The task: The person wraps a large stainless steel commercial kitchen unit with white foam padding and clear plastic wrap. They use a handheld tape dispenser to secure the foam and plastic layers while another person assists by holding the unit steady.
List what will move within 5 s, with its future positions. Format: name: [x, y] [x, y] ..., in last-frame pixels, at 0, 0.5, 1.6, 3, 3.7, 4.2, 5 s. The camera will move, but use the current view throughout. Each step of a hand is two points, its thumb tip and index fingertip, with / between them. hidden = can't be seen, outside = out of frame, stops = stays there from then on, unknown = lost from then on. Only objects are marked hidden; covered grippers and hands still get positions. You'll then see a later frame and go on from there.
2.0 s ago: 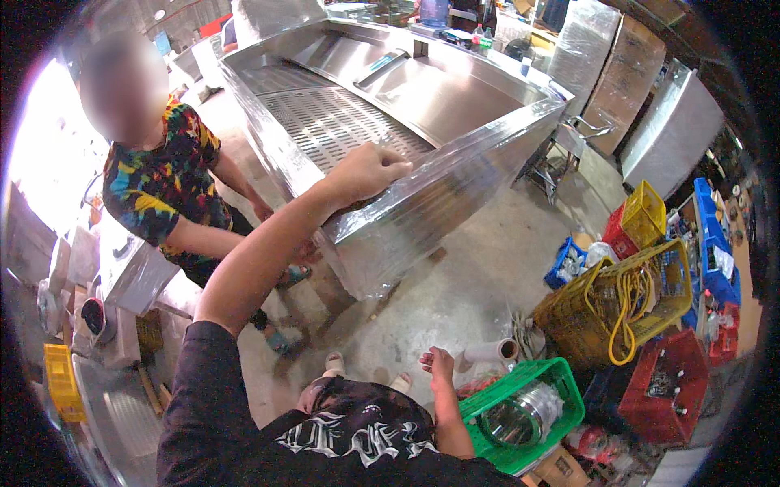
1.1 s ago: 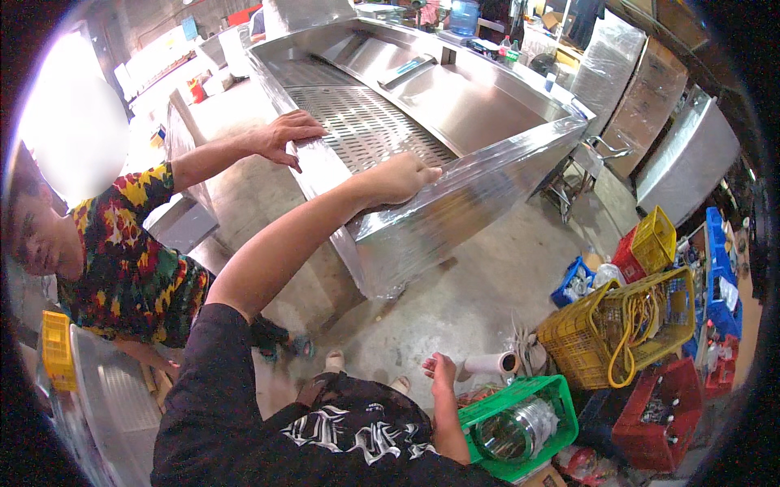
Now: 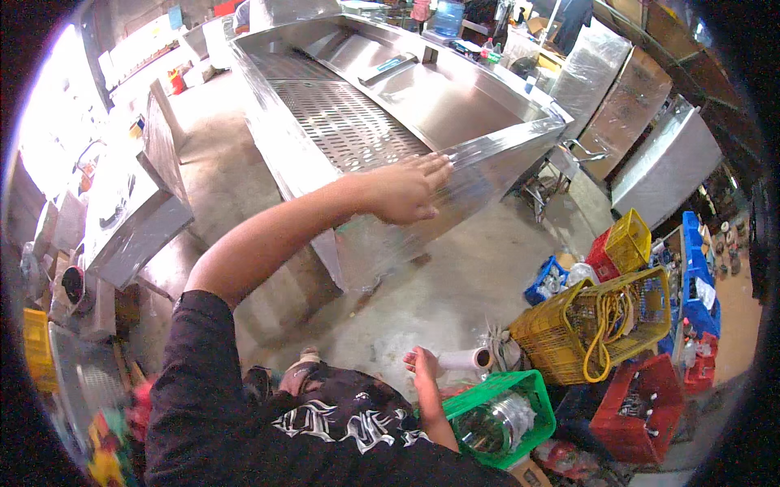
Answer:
left hand: [435, 205]/[444, 162] [500, 161]/[488, 130] [237, 165]/[251, 162] [299, 178]/[324, 149] [327, 137]/[332, 138] [336, 156]/[342, 148] [306, 196]/[325, 154]
right hand: [416, 346]/[413, 349] [415, 339]/[413, 341] [372, 336]/[367, 342] [376, 340]/[367, 350] [378, 343]/[368, 350] [435, 321]/[433, 320] [305, 234]/[340, 194]

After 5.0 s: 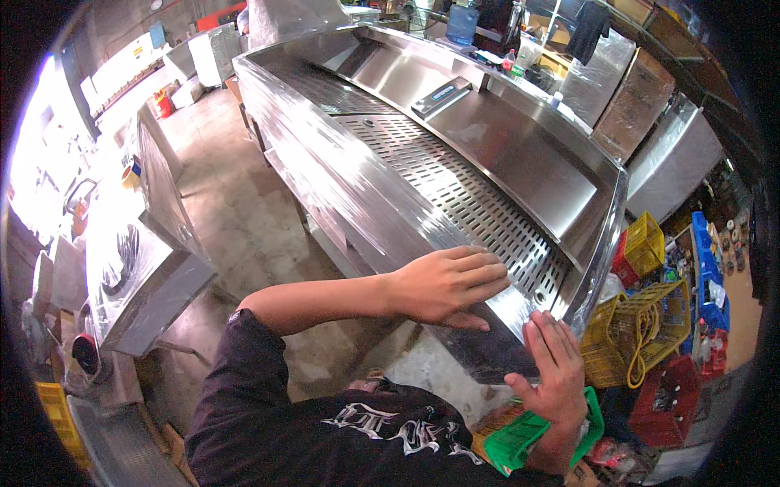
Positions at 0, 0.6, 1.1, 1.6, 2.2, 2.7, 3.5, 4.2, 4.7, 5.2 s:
long white foam strip: hidden hidden hidden hidden hidden hidden outside outside [561, 365] [558, 353]
left hand: [483, 326]/[510, 280] [492, 331]/[505, 272] [501, 310]/[500, 257] [495, 292]/[511, 258] [513, 303]/[513, 268] [511, 316]/[513, 266] [506, 299]/[508, 262] [398, 344]/[406, 306] [335, 373]/[354, 365] [403, 426]/[431, 379]
right hand: [505, 377]/[530, 326] [510, 345]/[536, 307] [501, 323]/[524, 289] [494, 294]/[529, 295] [517, 294]/[535, 298] [507, 293]/[538, 290] [502, 282]/[531, 286] [489, 307]/[532, 293] [522, 379]/[568, 384] [517, 362]/[586, 364]

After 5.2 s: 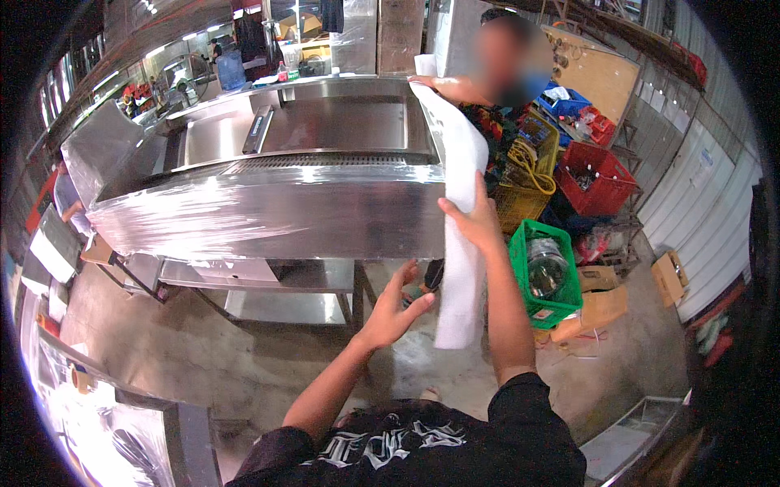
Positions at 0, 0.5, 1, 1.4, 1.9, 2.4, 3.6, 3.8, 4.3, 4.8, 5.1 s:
long white foam strip: [461, 189] [457, 182] [451, 192] [442, 182] [433, 145] [435, 158] [432, 226] [349, 303] [192, 386] [181, 440] [176, 457]
blue and orange tape dispenser: [82, 381] [82, 381] [82, 381] [82, 381] [82, 381] [82, 381] [82, 381] [82, 381] [82, 381] [77, 382] [81, 359]
left hand: [428, 297]/[410, 262] [445, 281]/[419, 255] [416, 300]/[391, 278] [441, 245]/[401, 191] [444, 223]/[410, 187] [472, 214]/[443, 186] [384, 295]/[372, 248] [259, 377]/[248, 343] [113, 453]/[122, 442] [98, 451]/[93, 439] [103, 451]/[92, 426]
right hand: [441, 204]/[481, 175] [460, 198]/[474, 168] [461, 141]/[456, 130] [442, 149]/[440, 133] [437, 252]/[437, 256] [465, 259]/[465, 261] [405, 338]/[408, 343] [334, 367]/[338, 367] [102, 361]/[108, 362] [80, 382]/[90, 379] [83, 355]/[94, 353]

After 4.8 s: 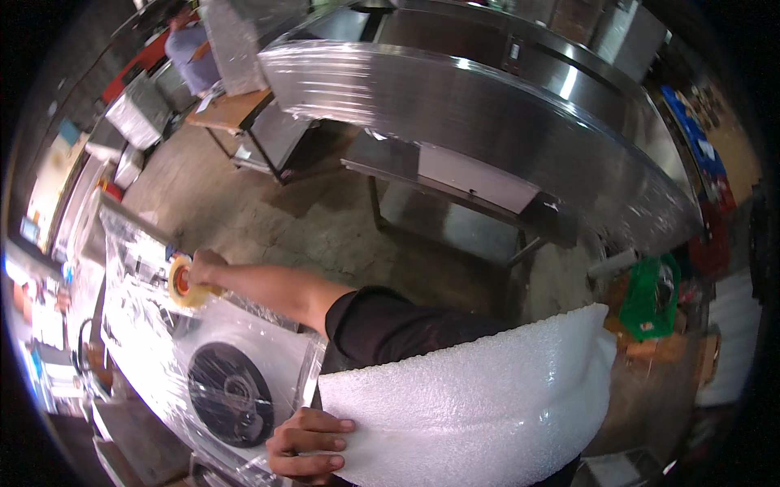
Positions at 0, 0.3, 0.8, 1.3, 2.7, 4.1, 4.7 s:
long white foam strip: [481, 402] [488, 426] [623, 422] [629, 330] [678, 197] [658, 180] [649, 172]
blue and orange tape dispenser: [184, 279] [205, 244] [498, 269] [559, 231] [662, 217] stops
left hand: [337, 476]/[332, 458] [344, 467]/[342, 435] [540, 392]/[566, 348] [552, 246]/[523, 227] [450, 34]/[434, 30] [594, 160]/[614, 134] [677, 220]/[688, 198]
right hand: [184, 276]/[202, 270] [208, 236]/[226, 234] [497, 264]/[489, 275] [559, 230]/[559, 238] [708, 291]/[711, 264] [702, 226]/[711, 225] [697, 226]/[704, 224]

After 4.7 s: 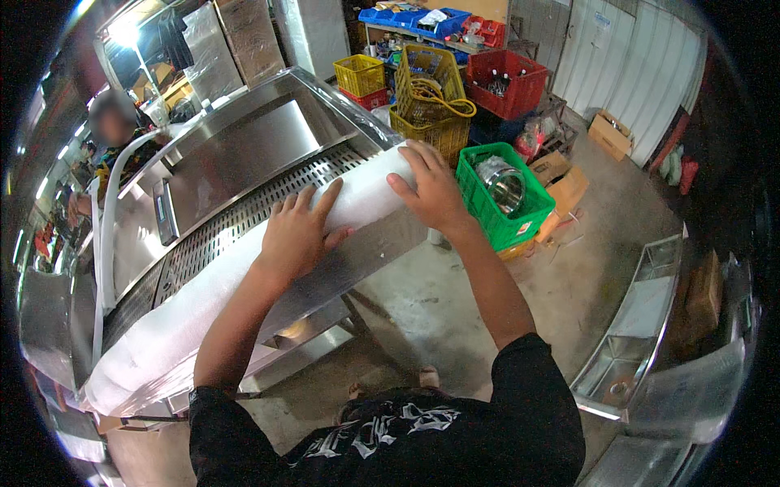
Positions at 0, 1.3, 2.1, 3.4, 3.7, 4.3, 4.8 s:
long white foam strip: [238, 270] [235, 277] [187, 311] [268, 278] [275, 274] [315, 237] [340, 211]
blue and orange tape dispenser: [292, 329] hidden [292, 332] [408, 355] [437, 343] [470, 237] [467, 195]
left hand: [346, 229]/[334, 181] [342, 235]/[330, 183] [336, 232]/[330, 173] [337, 226]/[352, 173] [347, 222]/[356, 168] [365, 198]/[363, 174] [404, 132]/[421, 131]
right hand: [393, 177]/[408, 150] [381, 139]/[384, 136] [297, 336]/[301, 329] [413, 356]/[420, 341] [444, 343]/[438, 329] [481, 254]/[495, 223] [456, 230]/[501, 191]

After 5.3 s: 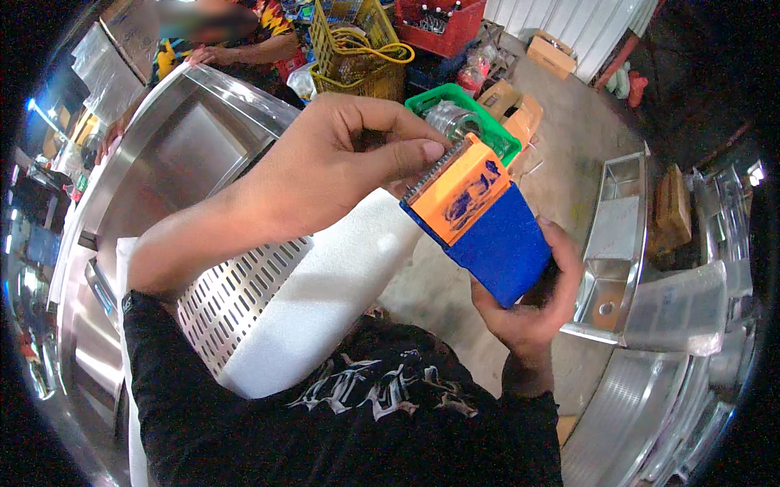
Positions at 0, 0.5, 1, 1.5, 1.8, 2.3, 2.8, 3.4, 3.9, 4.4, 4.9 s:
long white foam strip: [311, 298] [311, 298] [311, 298] [311, 298] [311, 298] [328, 288] [313, 284] [292, 287] [242, 268] [220, 285] [209, 357]
blue and orange tape dispenser: [478, 225] [477, 231] [474, 244] [467, 234] [468, 229] [483, 256] [431, 264] [417, 271] [410, 271] [440, 270] [428, 345]
left hand: [433, 150]/[440, 153] [444, 150]/[443, 161] [339, 95]/[340, 106] [325, 133]/[320, 130] [329, 130]/[331, 104] [370, 222]/[391, 156] [359, 219]/[381, 151] [353, 215]/[377, 149] [370, 296]/[402, 245] [367, 281]/[385, 230] [376, 281]/[401, 256]
right hand: [474, 273]/[540, 221] [464, 313]/[512, 212] [484, 280]/[479, 250] [480, 249]/[476, 240] [476, 238]/[474, 223] [493, 272]/[488, 267] [440, 276]/[429, 276] [418, 277]/[413, 279] [412, 276]/[411, 281] [413, 283]/[423, 262] [424, 340]/[426, 344]

